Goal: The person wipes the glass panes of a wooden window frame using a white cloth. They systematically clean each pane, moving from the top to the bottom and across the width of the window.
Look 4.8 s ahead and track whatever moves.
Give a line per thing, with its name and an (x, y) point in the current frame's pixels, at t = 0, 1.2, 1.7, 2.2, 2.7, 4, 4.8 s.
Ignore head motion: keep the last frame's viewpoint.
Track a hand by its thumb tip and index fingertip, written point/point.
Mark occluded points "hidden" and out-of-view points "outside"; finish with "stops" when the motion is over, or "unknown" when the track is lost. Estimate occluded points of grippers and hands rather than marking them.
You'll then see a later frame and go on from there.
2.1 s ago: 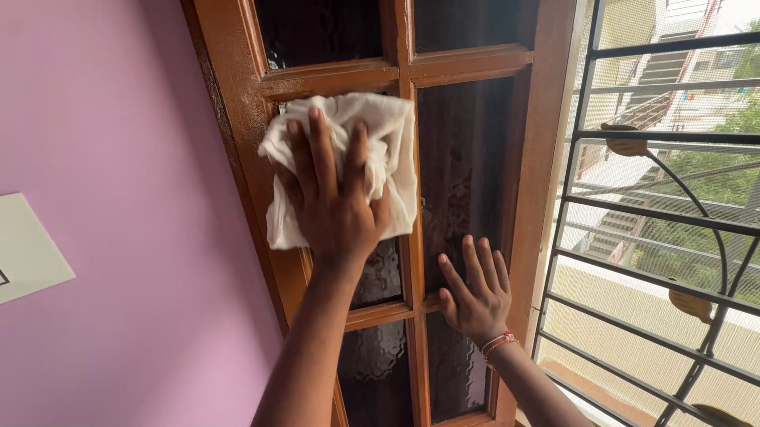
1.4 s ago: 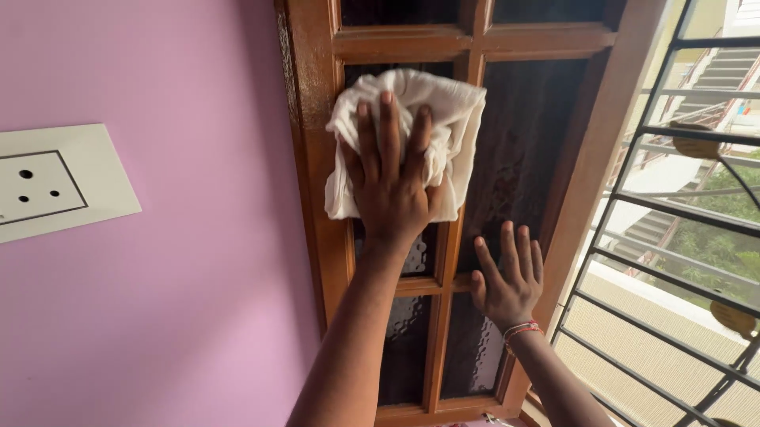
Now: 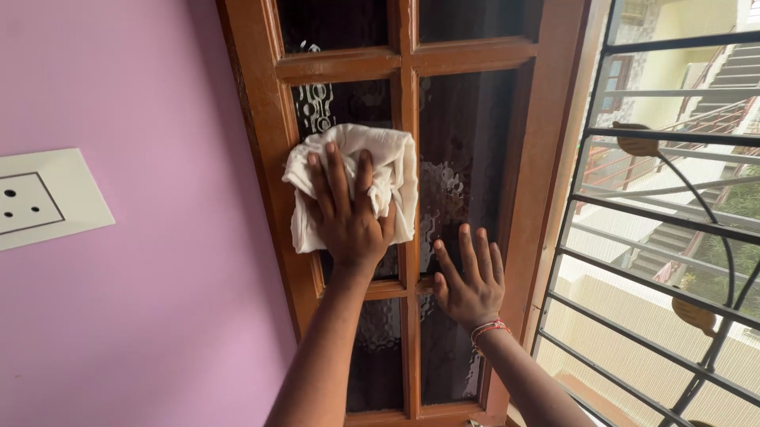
white cloth: (353, 187) (352, 221) (353, 227) (346, 196) (340, 143) (340, 147) (349, 186)
left hand: (390, 190)/(363, 151) (390, 221)/(366, 185) (386, 225)/(373, 191) (385, 196)/(362, 156) (384, 149)/(358, 103) (383, 146)/(354, 101) (389, 184)/(360, 148)
right hand: (439, 270)/(437, 239) (439, 270)/(435, 238) (426, 231)/(433, 207) (425, 234)/(431, 197) stops

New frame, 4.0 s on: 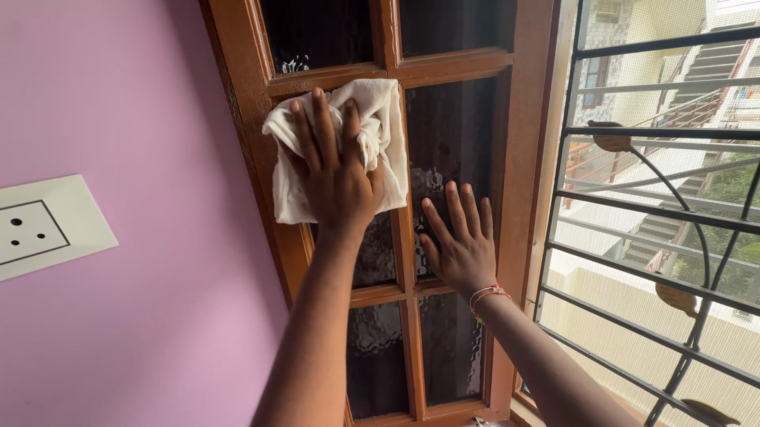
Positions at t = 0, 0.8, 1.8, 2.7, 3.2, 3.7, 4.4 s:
white cloth: (337, 151) (347, 188) (348, 239) (339, 171) (346, 201) (352, 246) (352, 242)
left hand: (378, 148)/(348, 106) (386, 185)/(357, 151) (382, 238)/(364, 204) (375, 174)/(352, 134) (380, 202)/(365, 161) (387, 245)/(364, 210) (384, 234)/(364, 202)

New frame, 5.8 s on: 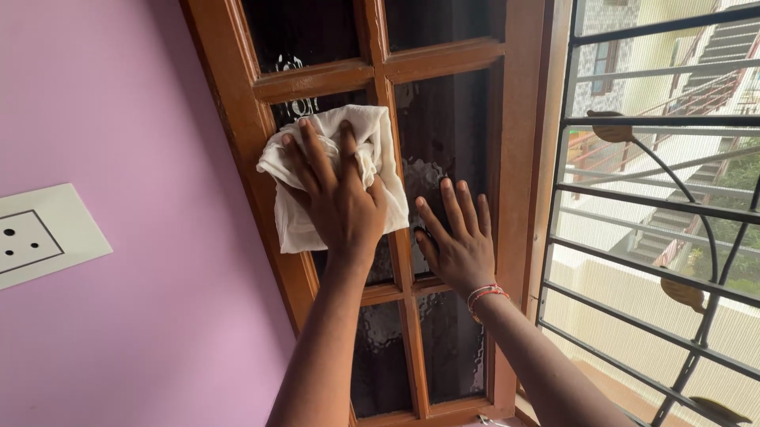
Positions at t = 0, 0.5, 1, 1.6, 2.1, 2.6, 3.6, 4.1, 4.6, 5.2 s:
white cloth: (334, 177) (336, 168) (335, 187) (323, 151) (348, 255) (338, 203) (352, 260) (332, 167) (352, 239) (353, 256)
left hand: (367, 171)/(347, 121) (370, 158)/(348, 108) (368, 185)/(352, 146) (353, 149)/(318, 105) (378, 248)/(356, 222) (375, 198)/(344, 162) (383, 254)/(366, 223) (369, 163)/(346, 125) (384, 234)/(364, 202) (385, 250)/(364, 218)

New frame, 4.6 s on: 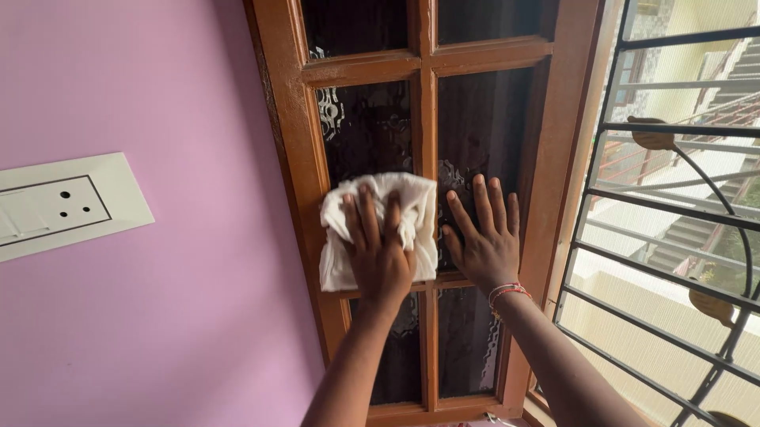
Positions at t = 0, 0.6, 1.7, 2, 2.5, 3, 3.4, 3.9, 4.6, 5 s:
white cloth: (379, 230) (380, 247) (365, 171) (368, 188) (375, 216) (372, 206) (382, 245) (370, 182) (382, 231) (373, 165)
left hand: (410, 226)/(393, 194) (411, 242)/(393, 210) (398, 167)/(376, 124) (400, 184)/(380, 145) (406, 214)/(386, 172) (407, 201)/(389, 163) (405, 240)/(396, 201) (407, 171)/(385, 134) (412, 228)/(397, 190) (407, 161)/(390, 120)

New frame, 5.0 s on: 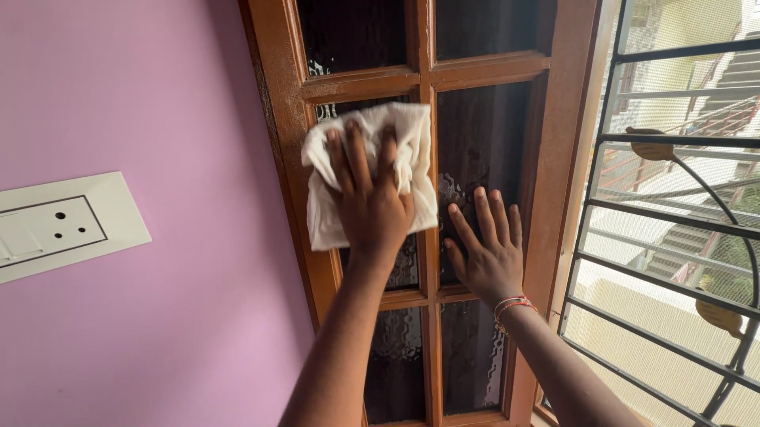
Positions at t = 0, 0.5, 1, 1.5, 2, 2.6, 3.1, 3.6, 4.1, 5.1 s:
white cloth: (370, 176) (383, 265) (367, 162) (370, 215) (374, 232) (379, 252) (376, 235) (370, 210) (371, 192) (360, 163)
left hand: (406, 171)/(388, 130) (413, 268)/(403, 233) (403, 150)/(388, 105) (405, 214)/(400, 178) (412, 234)/(404, 196) (413, 249)/(400, 213) (411, 233)/(397, 195) (406, 200)/(390, 169) (405, 185)/(392, 147) (396, 156)/(383, 116)

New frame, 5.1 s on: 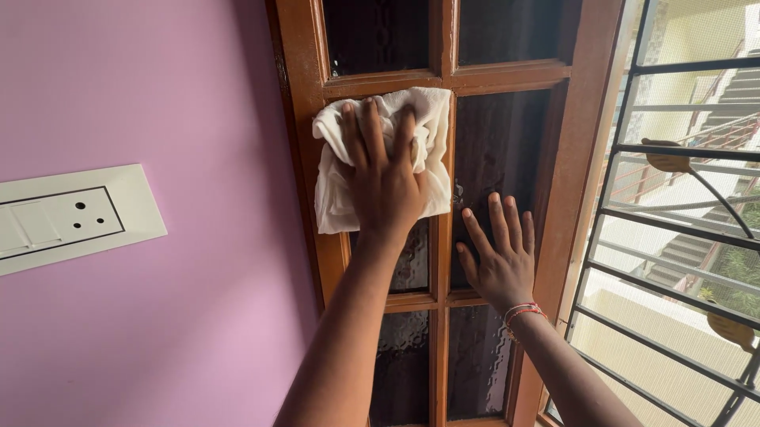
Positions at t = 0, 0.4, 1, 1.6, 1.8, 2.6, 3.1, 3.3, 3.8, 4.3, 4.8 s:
white cloth: (382, 159) (395, 264) (394, 241) (388, 243) (388, 257) (385, 236) (419, 239) (454, 239) (618, 286) outside hidden
left hand: (419, 154)/(409, 113) (428, 259)/(420, 232) (427, 232)/(416, 203) (425, 234)/(413, 206) (421, 248)/(414, 220) (421, 230)/(406, 199) (456, 239)/(448, 214) (485, 239)/(482, 214) (669, 302)/(674, 254) outside unknown
right hand: (460, 244)/(466, 209) (462, 243)/(470, 209) (465, 242)/(471, 207) (459, 243)/(466, 209) (456, 242)/(462, 209) (461, 245)/(468, 211) (487, 242)/(491, 221) (527, 242)/(539, 213) outside unknown

